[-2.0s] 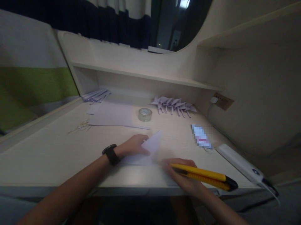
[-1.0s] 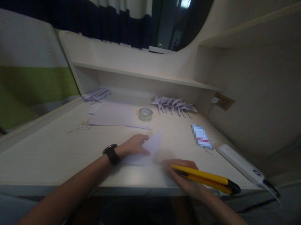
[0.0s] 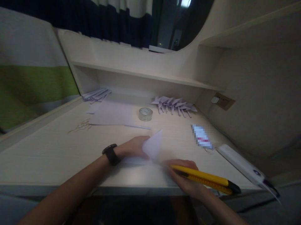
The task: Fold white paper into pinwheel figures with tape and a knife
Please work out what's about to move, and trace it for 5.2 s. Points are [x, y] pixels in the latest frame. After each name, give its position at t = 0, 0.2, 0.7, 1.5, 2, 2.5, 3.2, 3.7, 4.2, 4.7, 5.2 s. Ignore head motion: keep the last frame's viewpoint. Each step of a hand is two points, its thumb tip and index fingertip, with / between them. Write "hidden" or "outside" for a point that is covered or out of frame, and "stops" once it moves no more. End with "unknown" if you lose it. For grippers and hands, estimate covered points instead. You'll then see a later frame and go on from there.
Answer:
folded white paper square: [149, 153] [149, 153] [149, 152] [149, 153] [148, 151] [149, 153] [143, 154] [145, 156] [143, 157] [144, 155] [143, 158]
yellow utility knife: [201, 178] [202, 178] [202, 182] [203, 182] [203, 183] [202, 175] [200, 166] [204, 177] [200, 176] [198, 179] [198, 179]
left hand: [150, 160]/[154, 143] [150, 160]/[155, 143] [151, 158]/[156, 144] [151, 159]/[158, 146] [151, 158]/[158, 144] [149, 158]/[155, 144] [149, 149]/[149, 149] [149, 152]/[149, 150] [149, 155]/[149, 151] [150, 150]/[149, 147] [151, 154]/[147, 151]

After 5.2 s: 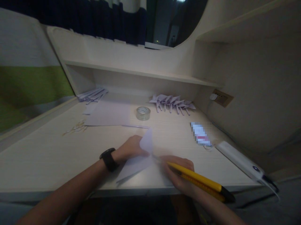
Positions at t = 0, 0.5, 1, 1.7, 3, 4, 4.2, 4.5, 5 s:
folded white paper square: [141, 158] [141, 159] [141, 158] [142, 158] [141, 157] [141, 156] [141, 156] [138, 165] [141, 173]
yellow utility knife: [197, 179] [197, 179] [197, 181] [197, 183] [196, 187] [201, 182] [206, 184] [214, 166] [186, 149]
left hand: [149, 154]/[145, 151] [148, 153]/[144, 152] [148, 153]/[143, 152] [149, 152]/[145, 152] [149, 152]/[149, 150] [150, 152]/[150, 149] [150, 152]/[149, 149] [146, 163]/[152, 153] [145, 176]/[150, 161]

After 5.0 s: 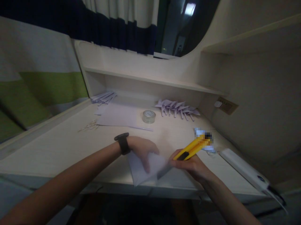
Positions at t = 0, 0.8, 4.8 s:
folded white paper square: [146, 171] [143, 153] [150, 145]
yellow utility knife: [189, 151] [188, 159] [196, 185]
left hand: [150, 173]/[154, 161] [144, 150]/[145, 145] [152, 153]/[148, 160]
right hand: [173, 164]/[172, 161] [166, 161]/[166, 159] [168, 167]/[163, 164]

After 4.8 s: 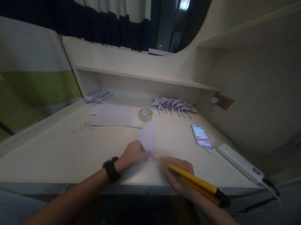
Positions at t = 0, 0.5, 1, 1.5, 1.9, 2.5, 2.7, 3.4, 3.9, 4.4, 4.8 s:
folded white paper square: [148, 144] [147, 143] [147, 144] [149, 145] [148, 145] [148, 144] [147, 141] [144, 134] [143, 134] [143, 134] [143, 140]
yellow utility knife: [194, 182] [192, 187] [190, 191] [189, 191] [189, 191] [189, 190] [192, 190] [199, 193] [212, 186] [225, 149] [197, 118]
left hand: [150, 152]/[146, 158] [148, 152]/[145, 161] [148, 153]/[144, 160] [148, 154]/[146, 158] [147, 153]/[147, 155] [148, 153]/[146, 157] [149, 151]/[146, 158] [152, 146]/[151, 156] [149, 145]/[149, 154] [142, 139]/[143, 146] [141, 140]/[143, 145]

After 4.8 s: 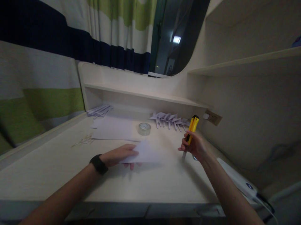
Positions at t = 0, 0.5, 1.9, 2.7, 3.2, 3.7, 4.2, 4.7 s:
folded white paper square: [142, 154] [141, 163] [142, 155] [141, 155] [142, 154] [147, 149] [148, 145] [145, 144]
yellow utility knife: [190, 133] [180, 126] [170, 143] [168, 142] [170, 139] stops
left hand: [141, 154]/[143, 158] [140, 159]/[141, 163] [138, 149]/[138, 148] [137, 150]/[138, 149] [137, 150]/[137, 149] [139, 145]/[140, 142] [141, 133]/[146, 139] [143, 139]/[146, 144]
right hand: [186, 131]/[186, 137] [173, 127]/[175, 128] [172, 145]/[166, 141] [172, 143]/[164, 137] unknown

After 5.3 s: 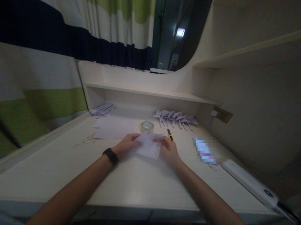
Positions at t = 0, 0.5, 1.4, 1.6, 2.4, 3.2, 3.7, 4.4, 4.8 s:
folded white paper square: [149, 145] [149, 147] [147, 142] [146, 141] [144, 137] [139, 132] [140, 132] [140, 134] [141, 134]
yellow utility knife: [171, 138] [171, 138] [171, 138] [171, 138] [171, 139] [154, 150] [154, 153] [154, 153] [155, 159]
left hand: [144, 145]/[148, 139] [149, 146]/[149, 143] [145, 141]/[147, 135] [144, 139]/[146, 135] [143, 136]/[142, 132] [138, 131]/[136, 130] [140, 132]/[138, 131] [140, 133]/[138, 132] [140, 133]/[140, 133]
right hand: [161, 146]/[156, 142] [155, 148]/[153, 143] [156, 145]/[154, 144] [156, 146]/[153, 140] [171, 138]/[175, 139] [156, 155]/[151, 139] [155, 156]/[149, 141] [156, 157]/[150, 141] [152, 157]/[149, 141]

